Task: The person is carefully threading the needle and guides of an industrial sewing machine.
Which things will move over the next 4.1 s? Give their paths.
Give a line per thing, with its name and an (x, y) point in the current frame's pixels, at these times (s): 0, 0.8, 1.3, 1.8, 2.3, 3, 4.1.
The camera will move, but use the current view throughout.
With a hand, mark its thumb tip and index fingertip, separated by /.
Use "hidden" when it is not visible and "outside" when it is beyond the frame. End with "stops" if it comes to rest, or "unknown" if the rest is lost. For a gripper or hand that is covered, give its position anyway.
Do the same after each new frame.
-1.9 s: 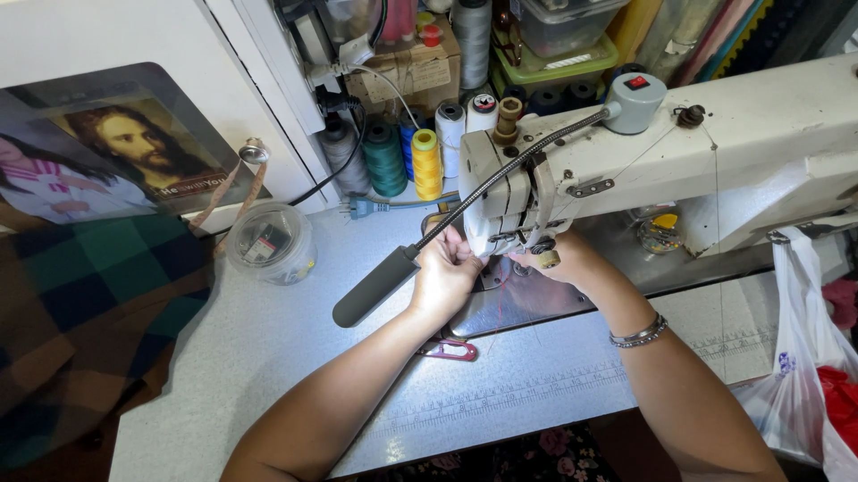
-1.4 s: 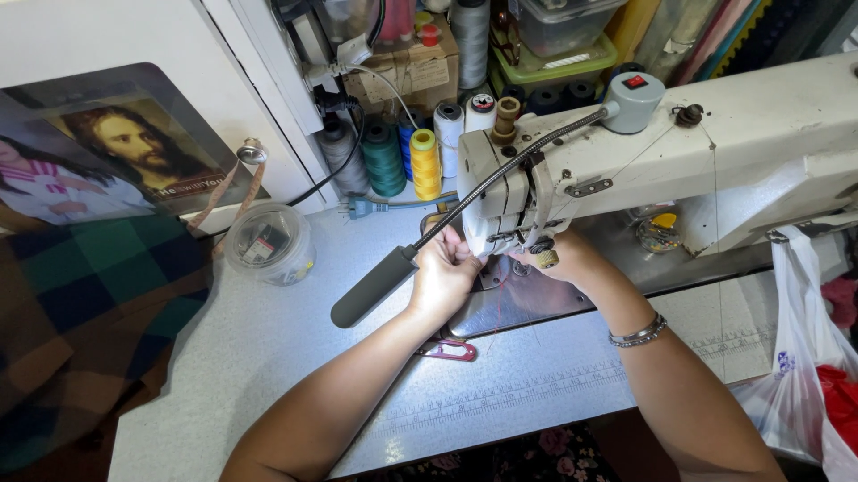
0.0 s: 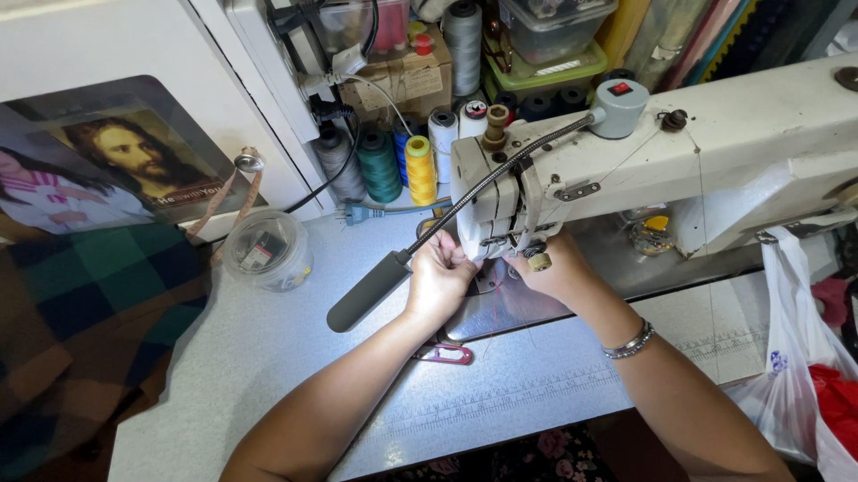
right hand: (504, 253)/(509, 237) (527, 267)/(523, 253) (545, 250)/(541, 250) (546, 230)/(535, 227) (544, 236)/(539, 230) (538, 237)/(542, 230) (537, 238)/(542, 236)

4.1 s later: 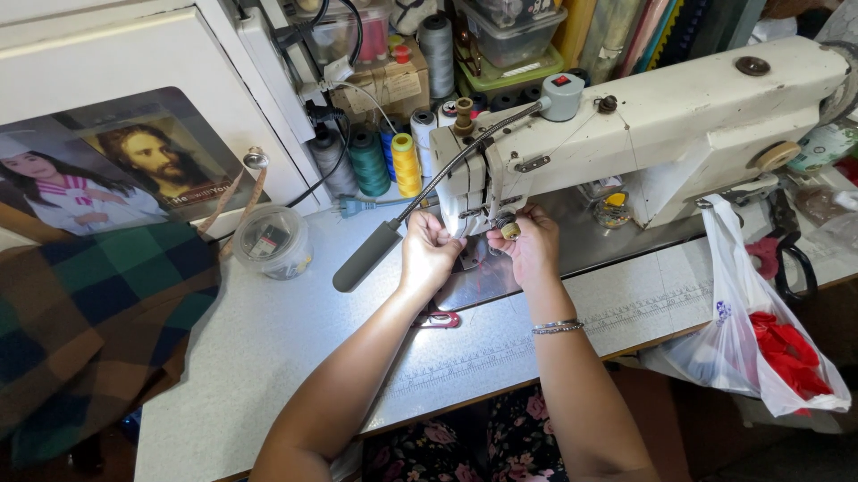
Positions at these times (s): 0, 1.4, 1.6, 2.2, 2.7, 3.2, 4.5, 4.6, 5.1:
right hand: (514, 217)/(518, 216) (511, 220)/(511, 217) (510, 219)/(511, 217) (514, 218)/(510, 212) (498, 223)/(518, 202) (516, 219)/(540, 195) (490, 220)/(516, 204) (504, 219)/(517, 203) (500, 226)/(509, 205)

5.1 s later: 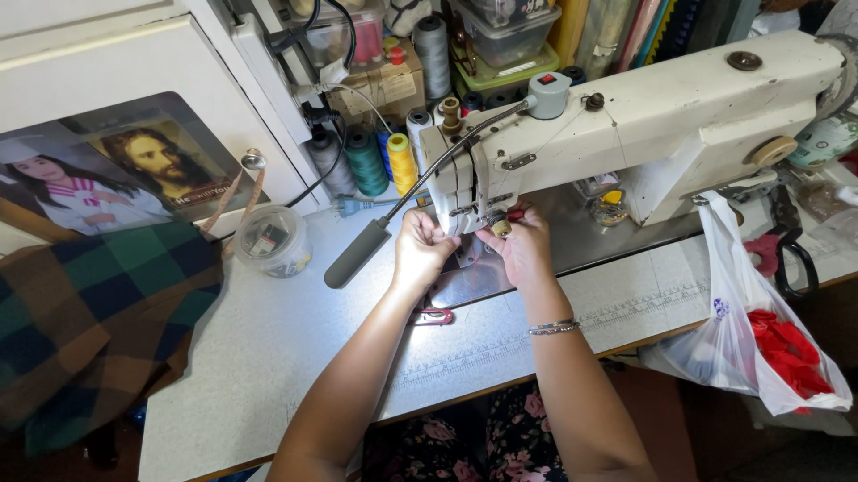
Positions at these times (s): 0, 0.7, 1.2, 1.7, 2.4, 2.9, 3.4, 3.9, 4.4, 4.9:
small red-handled screwdriver: (513, 214) (513, 216) (509, 217) (515, 220) (481, 235) hidden hidden hidden hidden hidden
left hand: (456, 237)/(433, 227) (453, 238)/(432, 229) (452, 238)/(431, 229) (451, 240)/(428, 231) (454, 243)/(436, 230) (442, 240)/(437, 226) (436, 252)/(433, 227) stops
right hand: (500, 226)/(510, 205) (498, 225)/(509, 207) (520, 197)/(518, 203) (518, 198)/(519, 216) (479, 225)/(486, 223) (517, 221)/(516, 227) (471, 242)/(474, 236) (473, 252)/(463, 240) (466, 231)/(479, 225) (456, 224)/(471, 214)

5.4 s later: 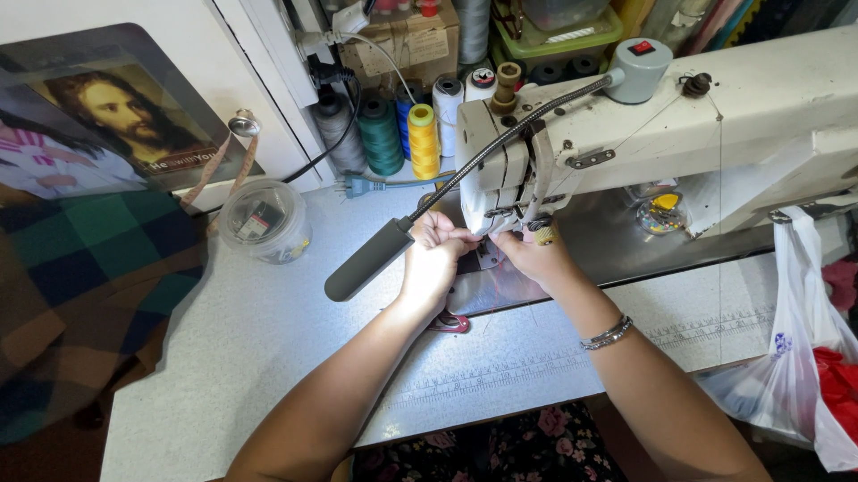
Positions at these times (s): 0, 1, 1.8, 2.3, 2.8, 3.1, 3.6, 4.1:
right hand: (480, 220)/(495, 201) (511, 242)/(510, 233) (501, 254)/(497, 237) (506, 255)/(499, 237) (502, 256)/(499, 234) (504, 251)/(508, 232) (561, 243)/(559, 235) (574, 245)/(557, 246)

